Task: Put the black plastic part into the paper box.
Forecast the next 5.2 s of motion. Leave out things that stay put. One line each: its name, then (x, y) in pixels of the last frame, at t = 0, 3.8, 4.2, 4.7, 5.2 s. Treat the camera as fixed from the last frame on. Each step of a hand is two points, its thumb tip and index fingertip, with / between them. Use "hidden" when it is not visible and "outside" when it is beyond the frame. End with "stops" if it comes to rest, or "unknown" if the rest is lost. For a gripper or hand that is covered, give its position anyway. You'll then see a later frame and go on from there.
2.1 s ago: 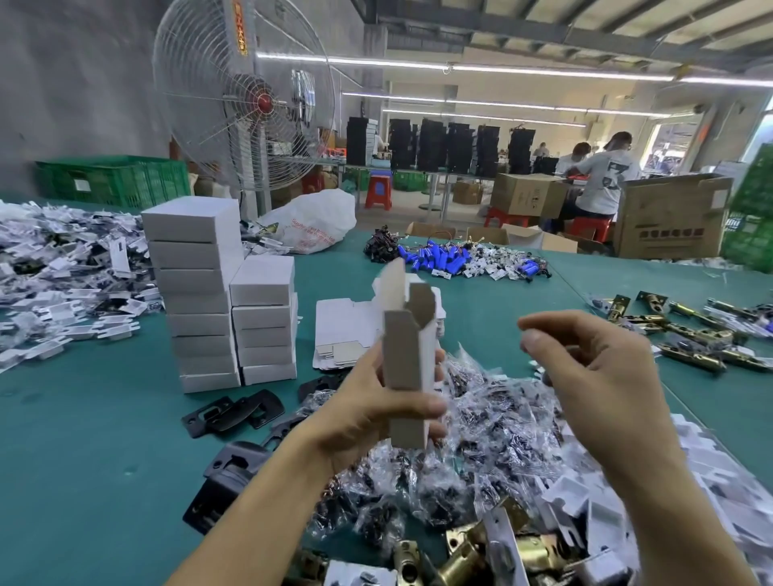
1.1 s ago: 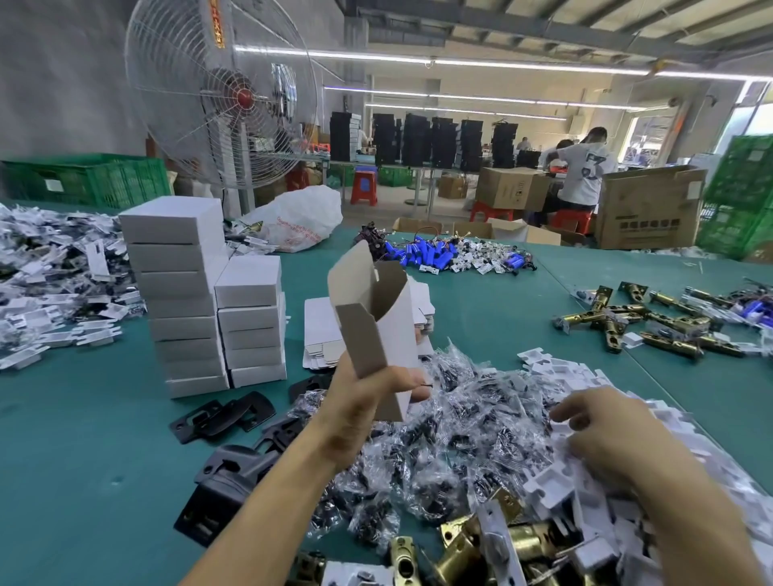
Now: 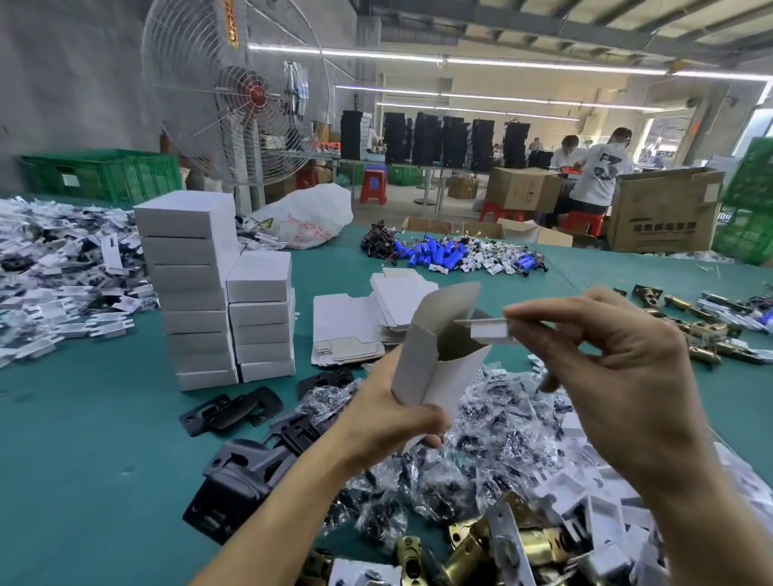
white paper box: (437, 362) (411, 356) (403, 351) (434, 356) (432, 361)
black strike plate: hidden (423, 324) (457, 331) (449, 278) hidden
left hand: (454, 424)/(454, 360) (432, 380)/(424, 350) (422, 371)/(407, 336) (435, 370)/(436, 361) (446, 383)/(441, 356)
right hand: (519, 333)/(507, 309) (426, 310)/(419, 312) (479, 336)/(463, 326) (452, 262)/(444, 256) (422, 314)/(406, 317)

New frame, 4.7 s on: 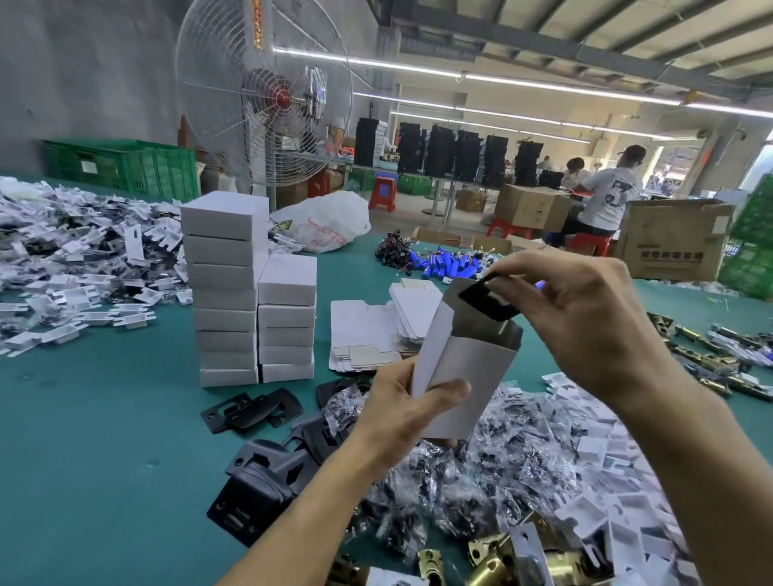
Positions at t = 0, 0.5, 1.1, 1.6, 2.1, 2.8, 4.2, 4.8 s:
white paper box: (465, 372) (463, 377) (443, 356) (423, 342) (435, 363) (451, 375) (463, 382) (465, 392)
small clear bag of screws: hidden hidden hidden (473, 431) (486, 322) (448, 325) (474, 344) hidden
left hand: (467, 386)/(466, 377) (477, 400)/(470, 372) (457, 380)/(445, 347) (445, 358)/(434, 344) (462, 385)/(439, 361) (469, 399)/(461, 370) (475, 410)/(473, 379) (482, 417)/(479, 388)
right hand: (495, 283)/(485, 277) (457, 331)/(442, 332) (493, 303)/(480, 300) (459, 441)/(451, 410) (498, 325)/(499, 311) (457, 323)/(455, 321) (487, 336)/(468, 323) (469, 374)/(458, 381)

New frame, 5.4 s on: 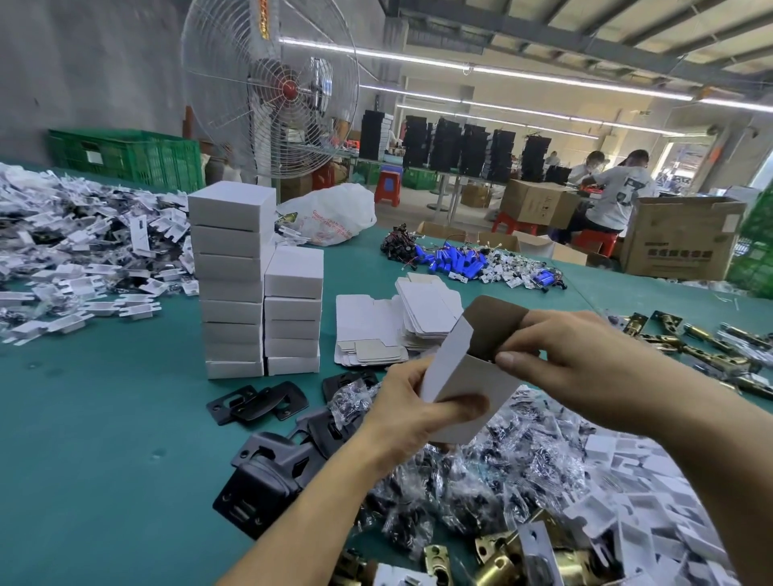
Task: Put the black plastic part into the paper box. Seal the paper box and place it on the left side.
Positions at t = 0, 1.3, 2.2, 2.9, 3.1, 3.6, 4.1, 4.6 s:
white paper box: (471, 381) (467, 379) (474, 431) (478, 433) (479, 435) (477, 436) (500, 379) (433, 307)
left hand: (485, 408)/(481, 382) (481, 396)/(483, 371) (490, 400)/(474, 376) (491, 404)/(455, 372) (489, 384)/(469, 369) (483, 406)/(475, 383) (496, 400)/(474, 355) (413, 288)/(404, 313)
right hand: (491, 351)/(489, 365) (528, 364)/(521, 341) (507, 414)/(489, 395) (506, 404)/(500, 383) (503, 400)/(503, 385) (507, 418)/(501, 399) (551, 379)/(551, 357) (502, 376)/(516, 324)

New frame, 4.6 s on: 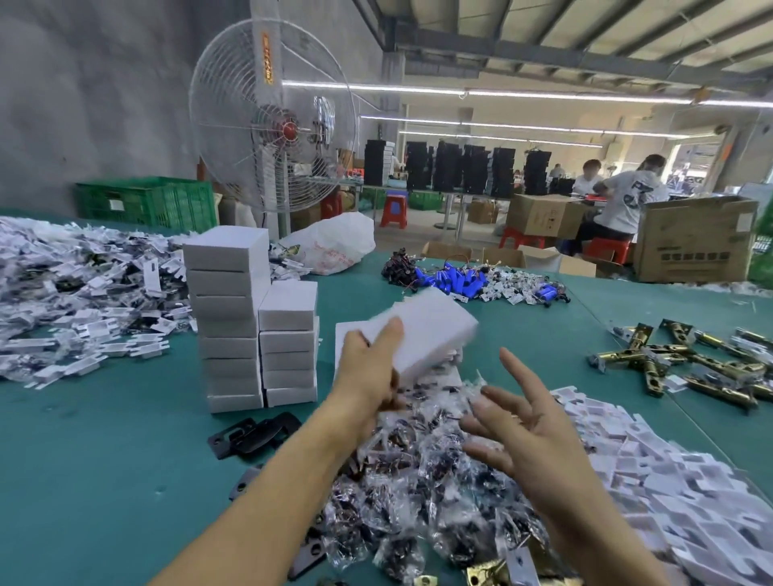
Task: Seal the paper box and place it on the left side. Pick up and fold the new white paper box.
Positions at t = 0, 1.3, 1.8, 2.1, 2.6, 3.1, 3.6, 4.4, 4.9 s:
white paper box: (417, 333) (288, 287) stops
white paper box: hidden hidden hidden hidden hidden (452, 364) (421, 395) (412, 385) (448, 434)
left hand: (395, 316)/(390, 340) (377, 355)/(374, 349) (386, 376)/(358, 373) (378, 374)/(357, 370) (386, 333)/(387, 341) (501, 395)/(479, 398) (414, 332)/(421, 378) (449, 392)/(408, 335) (470, 402)/(477, 369)
right hand: (478, 400)/(494, 346) (465, 430)/(457, 414) (466, 452)/(461, 440) (471, 448)/(466, 439) (472, 420)/(465, 420) (473, 412)/(452, 386) (451, 440)/(464, 447) (461, 457)/(445, 379) (491, 405)/(483, 350)

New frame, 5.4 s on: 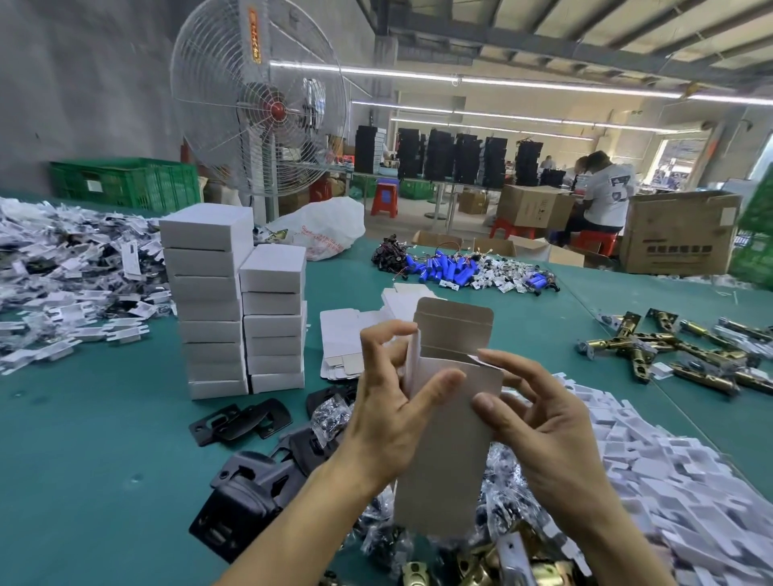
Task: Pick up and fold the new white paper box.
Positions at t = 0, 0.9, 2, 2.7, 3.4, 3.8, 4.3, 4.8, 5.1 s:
white paper box: (447, 425) (448, 456) (452, 458) (458, 457) (452, 454) (452, 447) (460, 454) (449, 451) (440, 449)
left hand: (466, 372)/(421, 326) (465, 395)/(431, 394) (500, 466)/(444, 350) (508, 465)/(458, 368) (503, 454)/(443, 360) (504, 462)/(447, 358) (510, 465)/(462, 363) (497, 441)/(451, 369) (493, 425)/(458, 373)
right hand: (477, 406)/(474, 359) (462, 420)/(480, 414) (476, 394)/(468, 379) (499, 395)/(485, 388) (488, 401)/(470, 362) (486, 389)/(478, 374) (472, 387)/(476, 386) (478, 405)/(455, 376) (479, 407)/(466, 385)

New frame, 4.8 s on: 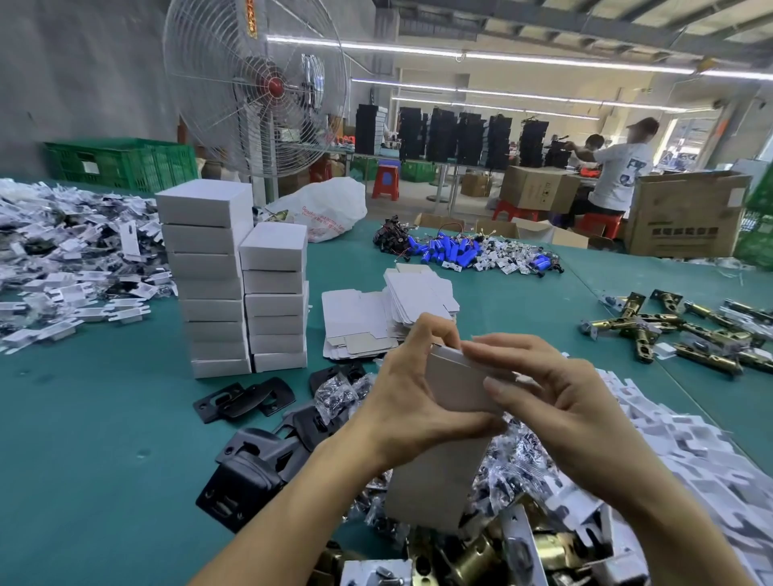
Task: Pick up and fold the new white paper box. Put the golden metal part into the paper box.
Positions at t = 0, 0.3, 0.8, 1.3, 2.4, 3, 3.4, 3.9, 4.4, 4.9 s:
white paper box: (453, 425) (444, 424) (461, 398) (416, 337) (392, 321) (398, 326) (423, 337) (460, 421) (492, 407) (415, 321)
brass door latch: (476, 561) (476, 561) (476, 561) (476, 561) (476, 561) (467, 475) (576, 345) (566, 358) hidden hidden
left hand: (502, 416)/(456, 345) (498, 400)/(463, 349) (481, 359)/(468, 324) (403, 282)/(478, 328) (439, 335)/(382, 293) (449, 351)/(394, 300) (456, 400)/(442, 329) (462, 473)/(482, 420) (465, 451)/(498, 404) (446, 345)/(437, 308)
right hand: (483, 381)/(460, 351) (484, 382)/(472, 360) (498, 359)/(493, 343) (445, 399)/(440, 371) (483, 492)/(478, 477) (480, 422)/(479, 418) (607, 310)/(629, 296) (586, 318)/(604, 289) (505, 373)/(495, 368) (573, 362)/(564, 349)

